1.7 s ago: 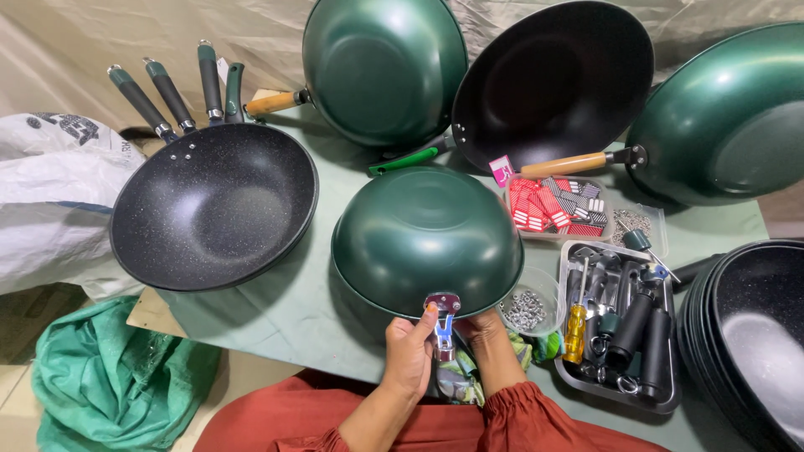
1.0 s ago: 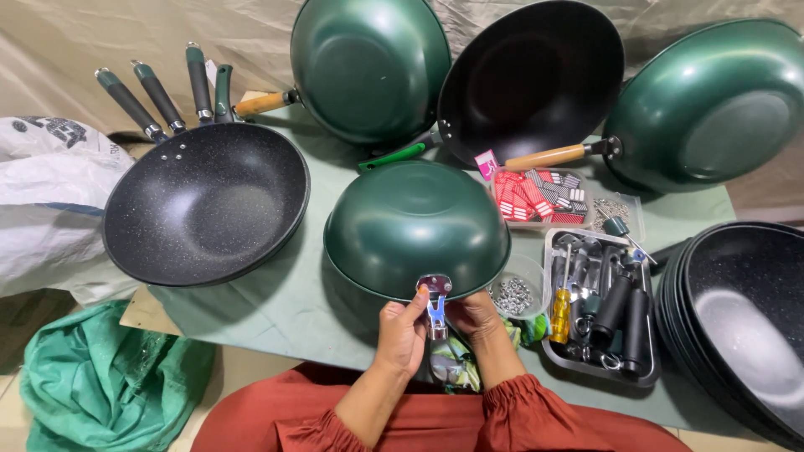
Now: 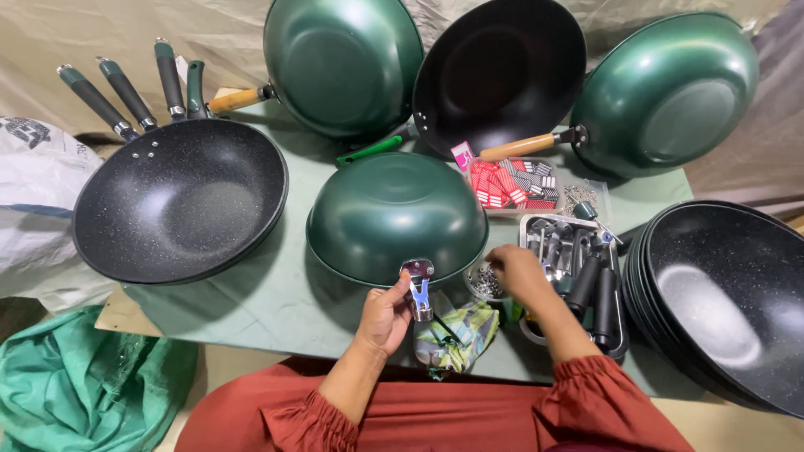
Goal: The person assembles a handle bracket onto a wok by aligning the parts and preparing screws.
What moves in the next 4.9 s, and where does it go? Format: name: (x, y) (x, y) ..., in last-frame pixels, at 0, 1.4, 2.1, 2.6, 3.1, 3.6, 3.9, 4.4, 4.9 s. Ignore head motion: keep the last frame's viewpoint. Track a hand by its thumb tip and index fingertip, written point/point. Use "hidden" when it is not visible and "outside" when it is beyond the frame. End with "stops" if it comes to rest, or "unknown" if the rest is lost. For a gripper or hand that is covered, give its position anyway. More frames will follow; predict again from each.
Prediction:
right hand: (494, 268)/(489, 260) (425, 272)/(423, 264) (421, 279)/(418, 277) stops

